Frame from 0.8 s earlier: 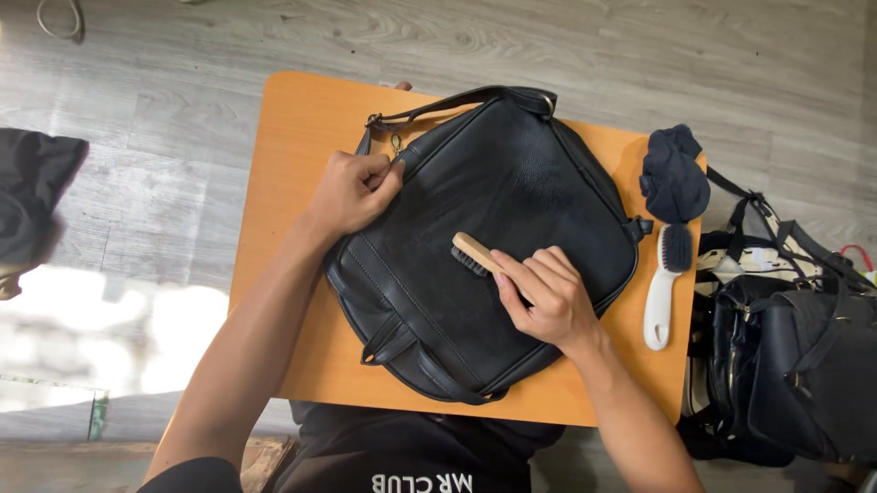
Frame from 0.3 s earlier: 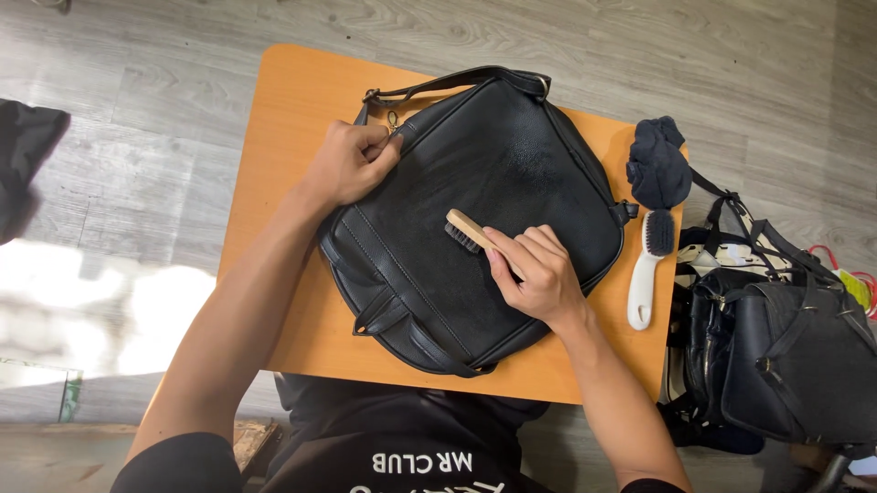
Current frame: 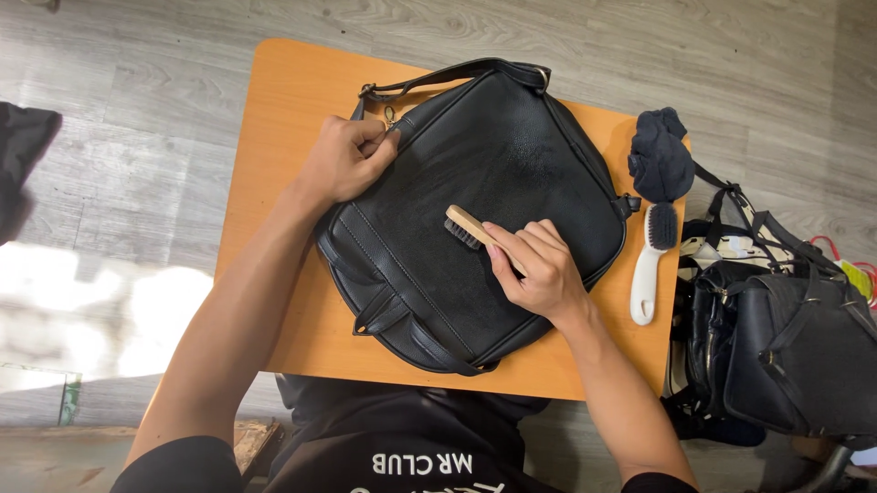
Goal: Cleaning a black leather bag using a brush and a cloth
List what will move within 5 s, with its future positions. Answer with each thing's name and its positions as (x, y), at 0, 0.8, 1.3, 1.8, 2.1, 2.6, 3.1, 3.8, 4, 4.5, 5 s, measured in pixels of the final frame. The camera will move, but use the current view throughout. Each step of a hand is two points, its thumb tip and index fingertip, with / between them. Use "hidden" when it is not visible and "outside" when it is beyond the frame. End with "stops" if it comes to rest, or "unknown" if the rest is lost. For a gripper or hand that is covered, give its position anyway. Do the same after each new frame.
small wooden brush: (481, 234) (480, 234) (433, 265) (416, 279) (377, 204) (383, 227) (446, 298) (457, 310) (460, 316) (445, 300) (391, 245)
right hand: (491, 245)/(481, 224) (491, 244)/(482, 223) (466, 261)/(430, 243) (457, 255)/(403, 263) (423, 196)/(377, 187) (425, 211)/(379, 207) (488, 283)/(438, 280) (508, 300)/(460, 293) (514, 302)/(459, 298) (484, 276)/(439, 286) (423, 239)/(389, 229)

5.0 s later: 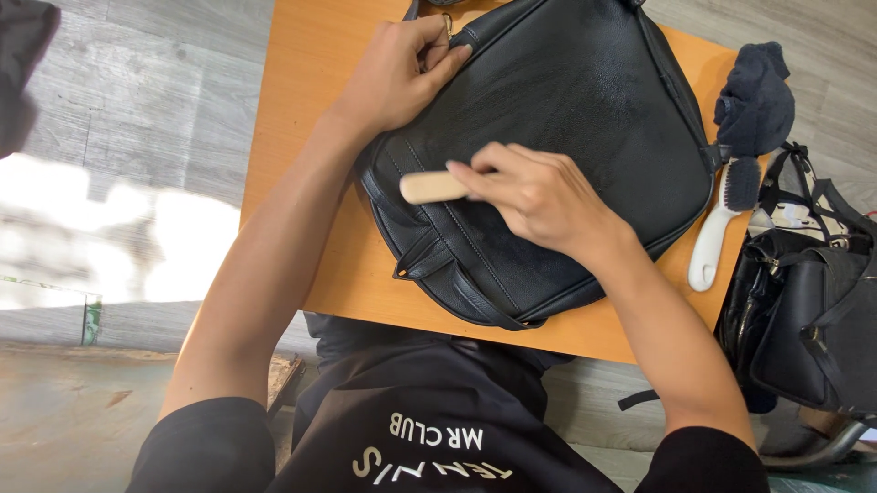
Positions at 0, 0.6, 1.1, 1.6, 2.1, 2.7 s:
small wooden brush: (447, 185) (437, 134) (438, 127) (430, 127) (501, 255) (469, 207)
left hand: (469, 50)/(424, 67) (460, 43)/(411, 54) (457, 37)/(413, 50) (457, 40)/(414, 52) (461, 40)/(414, 56) (461, 40)/(413, 62)
right hand: (483, 181)/(449, 166) (478, 127)/(439, 112) (464, 135)/(445, 109) (467, 128)/(435, 108) (547, 239)/(504, 235) (514, 198)/(477, 186)

